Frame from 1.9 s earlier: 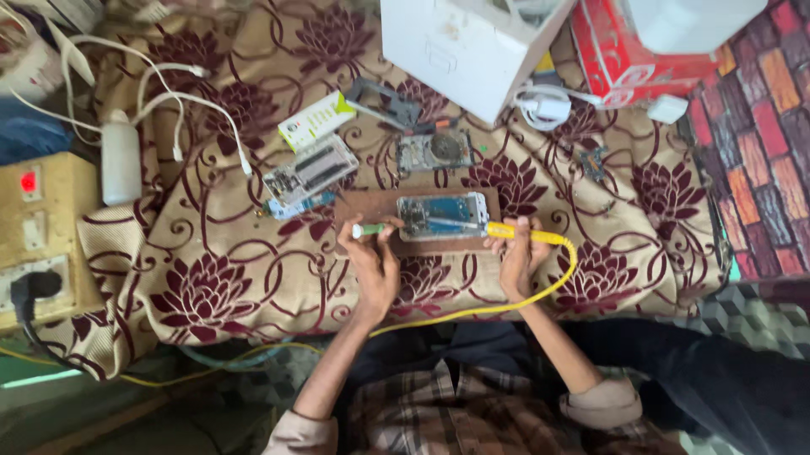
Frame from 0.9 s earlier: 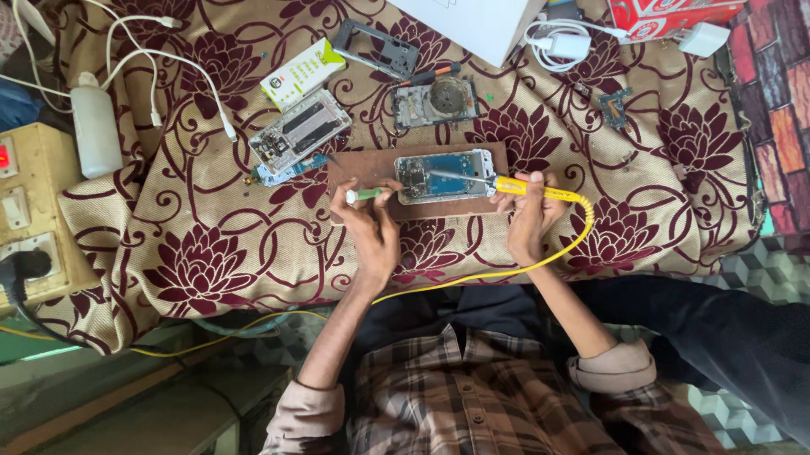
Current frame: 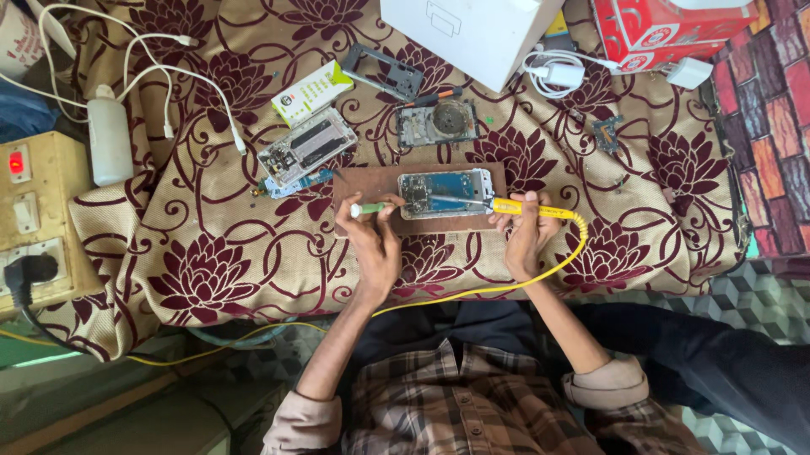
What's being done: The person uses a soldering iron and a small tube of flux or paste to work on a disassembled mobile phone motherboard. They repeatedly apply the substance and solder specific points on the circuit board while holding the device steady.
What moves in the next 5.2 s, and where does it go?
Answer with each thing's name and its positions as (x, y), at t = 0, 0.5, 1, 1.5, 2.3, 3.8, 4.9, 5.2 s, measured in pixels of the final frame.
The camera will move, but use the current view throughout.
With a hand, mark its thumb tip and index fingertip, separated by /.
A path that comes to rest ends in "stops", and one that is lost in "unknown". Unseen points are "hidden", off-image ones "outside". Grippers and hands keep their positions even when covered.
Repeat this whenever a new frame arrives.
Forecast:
right hand: (531, 196)/(516, 200) (529, 200)/(513, 203) (525, 213)/(515, 219) (529, 202)/(514, 205) (532, 204)/(517, 207) (535, 203)/(519, 206) (533, 198)/(514, 199) (533, 193)/(514, 196)

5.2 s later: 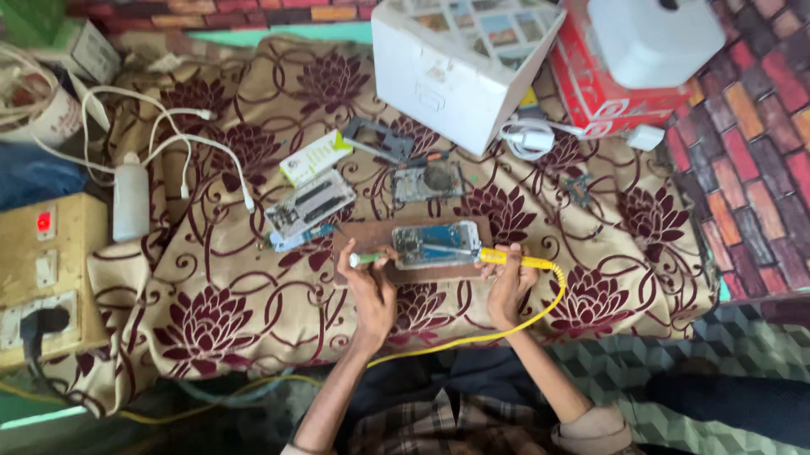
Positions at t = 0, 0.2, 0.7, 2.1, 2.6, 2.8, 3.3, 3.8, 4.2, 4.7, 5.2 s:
yellow soldering iron: (494, 257) (490, 255) (481, 255) (490, 256) (490, 256) (490, 256) (486, 260) (479, 243) (467, 239) (481, 242) (498, 184)
right hand: (514, 243)/(498, 246) (512, 244)/(495, 247) (496, 240)/(491, 257) (512, 248)/(495, 250) (511, 248)/(493, 249) (511, 248)/(493, 249) (501, 251)/(491, 255) (495, 228)/(500, 254) (476, 225)/(482, 244) (495, 228)/(485, 242) (516, 186)/(504, 188)

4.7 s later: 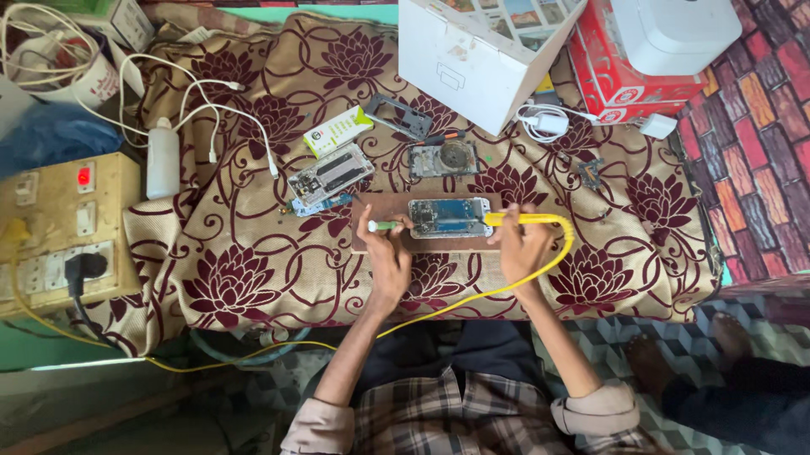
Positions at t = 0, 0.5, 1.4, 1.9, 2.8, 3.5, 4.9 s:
yellow soldering iron: (496, 219) (516, 162) (501, 168) (520, 217) (502, 236) stops
right hand: (511, 205)/(500, 219) (534, 165)/(522, 168) (510, 165)/(504, 173) (533, 222)/(522, 216) (521, 228)/(506, 229) stops

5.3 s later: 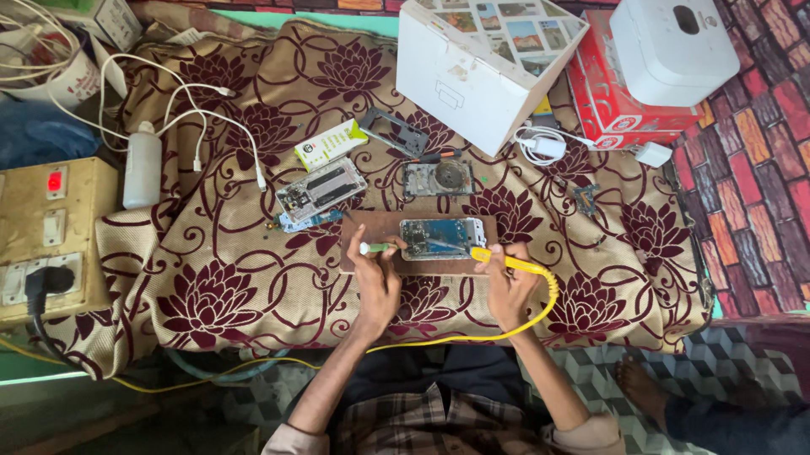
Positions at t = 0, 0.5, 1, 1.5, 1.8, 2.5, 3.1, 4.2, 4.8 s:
yellow soldering iron: (483, 255) (475, 226) (478, 231) (527, 206) (510, 181) (501, 185) (508, 240) (500, 251) (499, 250)
right hand: (494, 250)/(492, 258) (485, 217)/(490, 237) (490, 219)/(485, 233) (548, 206)/(527, 209) (527, 178)/(510, 182) (518, 177)/(498, 194) (532, 237)/(511, 236) (521, 244)/(502, 248) (521, 242)/(505, 246)

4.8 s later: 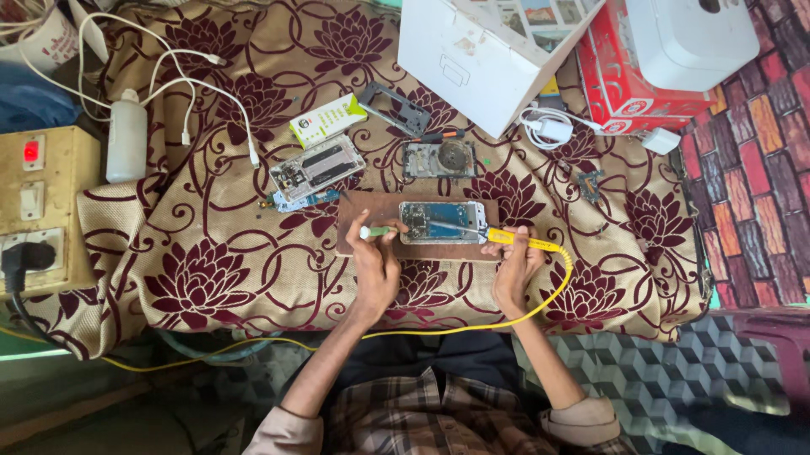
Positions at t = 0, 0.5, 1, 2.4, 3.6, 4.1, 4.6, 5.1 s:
yellow soldering iron: (500, 236) (492, 232) (479, 208) (495, 232) (494, 243) (494, 244) (493, 245) (503, 235)
left hand: (384, 245)/(368, 213) (383, 247)/(365, 209) (384, 252)/(363, 206) (383, 249)/(358, 208) (382, 235)/(363, 207) (380, 229)/(364, 207) (390, 228)/(387, 218) (392, 229)/(388, 221)
right hand: (523, 229)/(506, 232) (510, 225)/(500, 229) (485, 193)/(489, 214) (514, 226)/(498, 228) (513, 235)/(501, 242) (513, 234)/(503, 243) (512, 236)/(499, 245) (522, 229)/(506, 233)

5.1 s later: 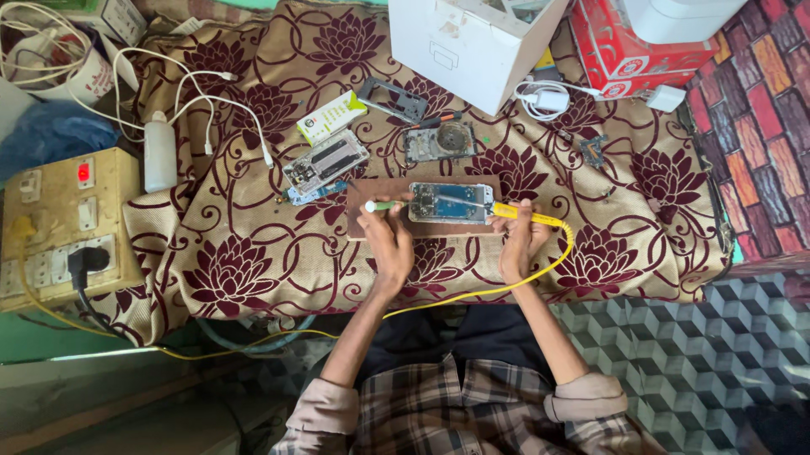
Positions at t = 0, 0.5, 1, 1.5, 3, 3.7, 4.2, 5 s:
yellow soldering iron: (506, 211) (501, 213) (503, 212) (500, 215) (503, 216) (491, 235) (476, 262) (496, 241)
right hand: (524, 203)/(509, 209) (519, 205)/(505, 210) (522, 203)/(507, 210) (520, 205)/(504, 211) (522, 206)/(506, 212) (504, 231)/(499, 236) (482, 264)/(487, 264) (518, 239)/(505, 239)

